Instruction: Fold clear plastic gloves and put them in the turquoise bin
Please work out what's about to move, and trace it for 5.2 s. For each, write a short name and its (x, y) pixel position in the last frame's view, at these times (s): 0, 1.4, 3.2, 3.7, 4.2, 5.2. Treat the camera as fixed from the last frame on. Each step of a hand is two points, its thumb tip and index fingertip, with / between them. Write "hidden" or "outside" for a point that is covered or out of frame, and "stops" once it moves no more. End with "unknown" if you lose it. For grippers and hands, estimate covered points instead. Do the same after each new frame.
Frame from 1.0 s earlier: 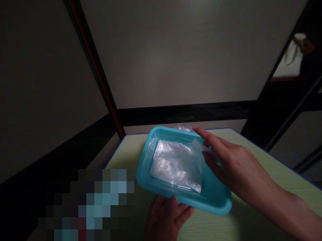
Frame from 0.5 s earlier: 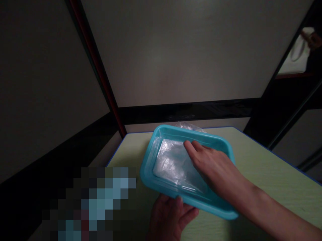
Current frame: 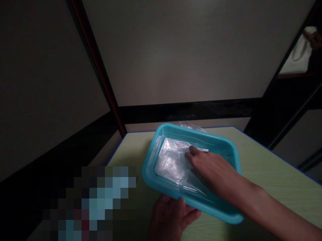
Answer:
turquoise plastic bin: (191, 171) (190, 170) (196, 189) (196, 199) (192, 194) (191, 195)
folded clear plastic glove: (186, 166) (185, 166) (184, 186) (184, 189) (184, 189) (183, 191)
left hand: (183, 195)/(184, 183) (183, 190)/(181, 188) (171, 157)/(175, 161) (173, 168)/(173, 168) unknown
right hand: (195, 164)/(186, 160) (208, 153)/(194, 152) (207, 146)/(203, 142) (207, 149)/(201, 147) (207, 147)/(200, 146) (204, 150)/(200, 148)

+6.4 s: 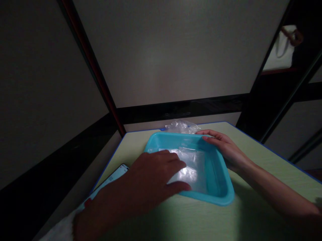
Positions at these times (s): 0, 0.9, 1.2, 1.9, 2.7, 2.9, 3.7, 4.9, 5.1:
turquoise plastic bin: (188, 166) (151, 140) (146, 144) stops
folded clear plastic glove: (185, 169) (156, 142) (151, 144) (149, 142) stops
clear plastic glove: hidden (186, 148) (186, 148) (185, 151) (205, 188) (204, 190) (211, 193) (208, 197) (207, 197)
left hand: (189, 181)/(187, 170) (150, 152)/(154, 158) (143, 151)/(148, 153) (173, 183)/(180, 170) (176, 188)/(178, 171) (175, 189)/(180, 173) (189, 192)/(191, 188) (188, 207)/(185, 177) (187, 208)/(182, 177)
right hand: (200, 137)/(198, 136) (212, 129)/(211, 127) (210, 132)/(208, 133) (188, 162)/(182, 152) (211, 179)/(217, 185) (200, 186)/(191, 174) (207, 167)/(202, 168) (197, 179)/(189, 157) (198, 178)/(190, 156)

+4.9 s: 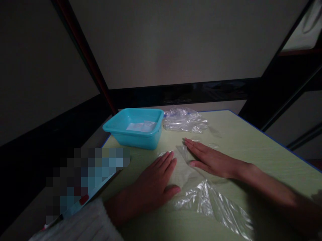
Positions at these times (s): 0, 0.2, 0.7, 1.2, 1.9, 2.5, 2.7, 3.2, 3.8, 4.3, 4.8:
clear plastic glove: (197, 181) (197, 181) (196, 178) (194, 178) (194, 177) (197, 183) (201, 186) (203, 192) (201, 184) (196, 179) (196, 177)
left hand: (177, 190)/(177, 162) (175, 190)/(174, 162) (174, 188)/(172, 160) (175, 188)/(174, 161) (174, 189)/(174, 162) (179, 195)/(182, 168) (181, 202)/(187, 173) (185, 214)/(192, 181) (182, 211)/(187, 173) (178, 201)/(177, 161) (177, 201)/(176, 161)
right hand: (189, 164)/(183, 143) (190, 164)/(184, 143) (196, 157)/(193, 138) (196, 161)/(193, 143) (198, 157)/(191, 141) (190, 156)/(186, 142) (190, 156)/(187, 147) (191, 156)/(194, 150) (206, 138)/(204, 138) (188, 166)/(182, 145) (194, 148)/(191, 135)

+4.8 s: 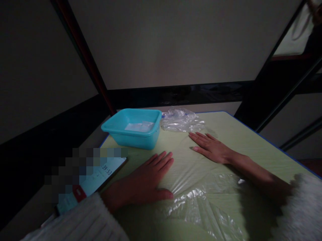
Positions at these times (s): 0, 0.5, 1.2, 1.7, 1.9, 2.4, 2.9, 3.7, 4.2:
clear plastic glove: (192, 176) (195, 176) (193, 175) (191, 172) (188, 171) (190, 172) (188, 174) stops
left hand: (174, 200)/(173, 160) (182, 185)/(177, 153) (190, 171)/(184, 150) (177, 172)/(176, 151) (174, 170)/(175, 149) (197, 184)/(194, 161) (185, 192)/(186, 166) (201, 201)/(188, 166) (181, 194)/(177, 160)

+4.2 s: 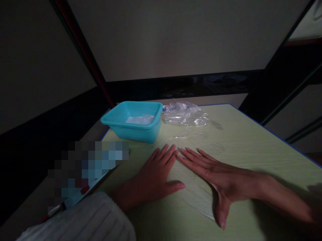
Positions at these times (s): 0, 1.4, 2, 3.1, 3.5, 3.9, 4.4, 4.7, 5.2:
clear plastic glove: (187, 167) (191, 169) (190, 168) (193, 157) (199, 171) (208, 188) (183, 178) (185, 175) (185, 167)
left hand: (182, 186)/(178, 153) (186, 202)/(184, 158) (173, 197)/(173, 195) (172, 181)/(163, 185) (181, 189)/(171, 200) (170, 173)/(163, 187) (152, 145)/(152, 150) (155, 150)/(160, 148) (174, 169)/(174, 151)
right hand: (219, 233)/(179, 158) (190, 169)/(184, 140) (222, 236)/(217, 221) (208, 157)/(214, 162) (234, 177)/(236, 177) (224, 152)/(213, 155) (204, 154)/(194, 135) (203, 156)/(194, 137) (200, 137)/(202, 126)

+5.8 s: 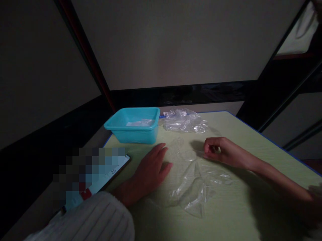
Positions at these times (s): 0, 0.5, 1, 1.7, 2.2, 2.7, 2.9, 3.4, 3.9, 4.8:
clear plastic glove: (187, 173) (186, 168) (185, 167) (185, 166) (187, 168) (185, 166) (185, 166) (185, 166) (186, 167) (187, 171)
left hand: (169, 163)/(169, 150) (172, 170)/(171, 150) unknown
right hand: (202, 155)/(209, 156) (205, 155)/(213, 155) (210, 180)/(209, 178) (208, 171)/(209, 160) (231, 179)/(222, 169) (207, 200)/(201, 201) (207, 191)/(204, 199) (200, 194)/(193, 193) (227, 194)/(220, 205) (211, 164)/(200, 159)

